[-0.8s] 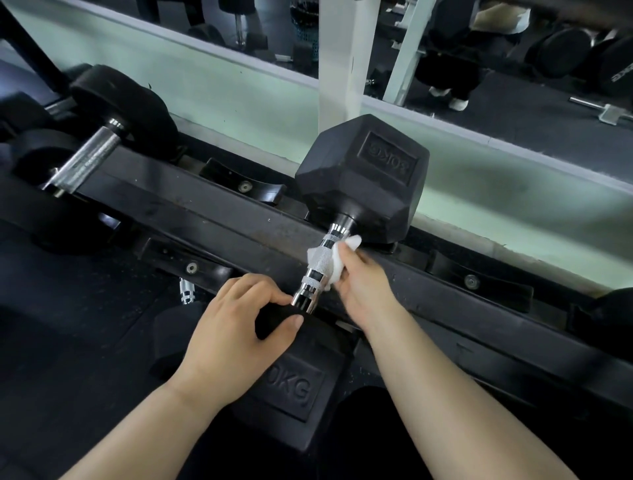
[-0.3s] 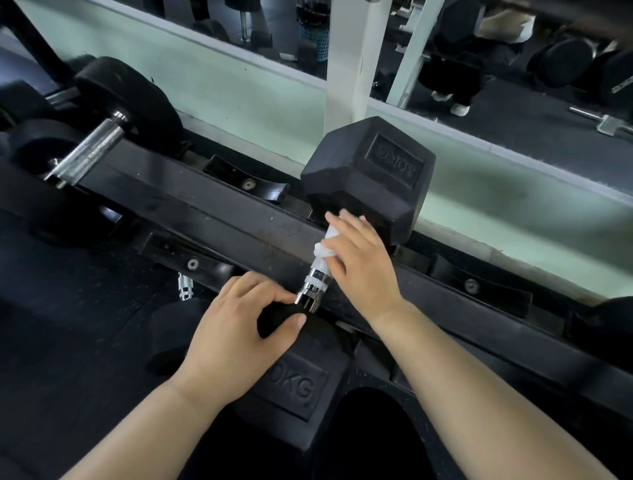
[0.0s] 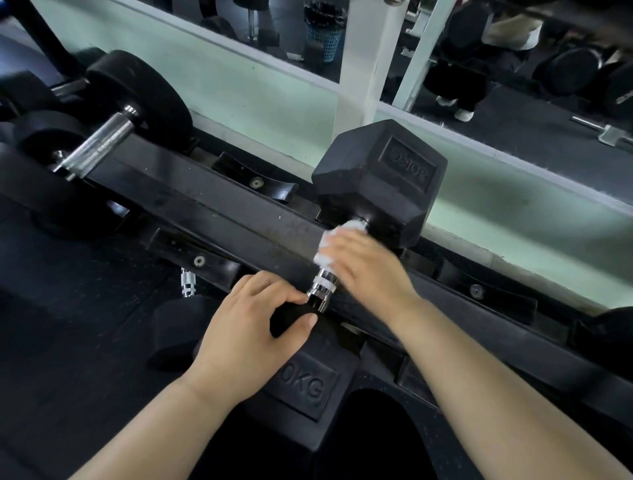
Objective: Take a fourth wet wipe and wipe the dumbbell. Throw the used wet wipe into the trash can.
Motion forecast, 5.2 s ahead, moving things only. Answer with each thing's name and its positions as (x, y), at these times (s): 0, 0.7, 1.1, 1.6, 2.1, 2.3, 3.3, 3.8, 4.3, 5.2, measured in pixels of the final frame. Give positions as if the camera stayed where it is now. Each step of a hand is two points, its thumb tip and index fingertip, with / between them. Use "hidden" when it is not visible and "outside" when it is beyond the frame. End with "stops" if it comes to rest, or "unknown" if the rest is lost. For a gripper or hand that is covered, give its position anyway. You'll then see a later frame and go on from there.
white wet wipe: (331, 245) (313, 263) (270, 241) (327, 247) (337, 239) (322, 273) (317, 236) outside hidden (79, 126)
left hand: (314, 315)/(308, 306) (307, 292)/(294, 244) (273, 246)/(265, 255) (332, 250)/(323, 245) (341, 244)/(332, 239) (323, 275)/(314, 266) (318, 226)/(321, 233) outside unknown
right hand: (327, 263)/(320, 262) (313, 264)/(313, 264) (319, 294)/(319, 276) (338, 317)/(321, 315) (341, 317)/(325, 316) (340, 315)/(325, 319) (331, 315)/(318, 314) outside unknown

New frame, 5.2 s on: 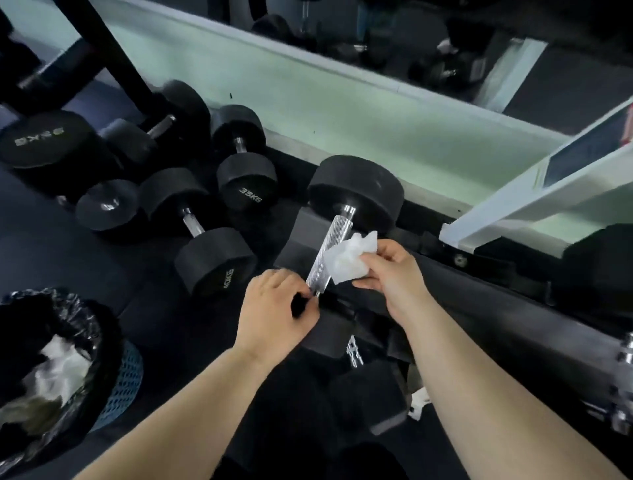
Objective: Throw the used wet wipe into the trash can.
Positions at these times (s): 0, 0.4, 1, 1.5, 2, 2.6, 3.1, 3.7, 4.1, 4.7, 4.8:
white wet wipe: (350, 257) (326, 250) (320, 225) (319, 238) (346, 247) (341, 264) (324, 222) (321, 263) (308, 266) (311, 251) (300, 269)
left hand: (315, 296)/(310, 300) (315, 297)/(308, 294) (311, 295)/(303, 294) (310, 293)/(305, 295) (310, 292)/(305, 291) (311, 295)/(305, 294) (311, 294)/(306, 292) (296, 265)/(289, 250) (303, 249)/(311, 239) (315, 252)/(318, 238) (304, 272)/(308, 261)
right hand: (358, 253)/(358, 246) (336, 236)/(336, 245) (323, 228)/(329, 234) (326, 240)/(329, 237) (345, 250)/(344, 251) (338, 267)/(344, 266) (331, 225)/(328, 222) (325, 255)/(319, 253) (331, 280)/(328, 268) (343, 293)/(329, 298) (341, 291)/(329, 299)

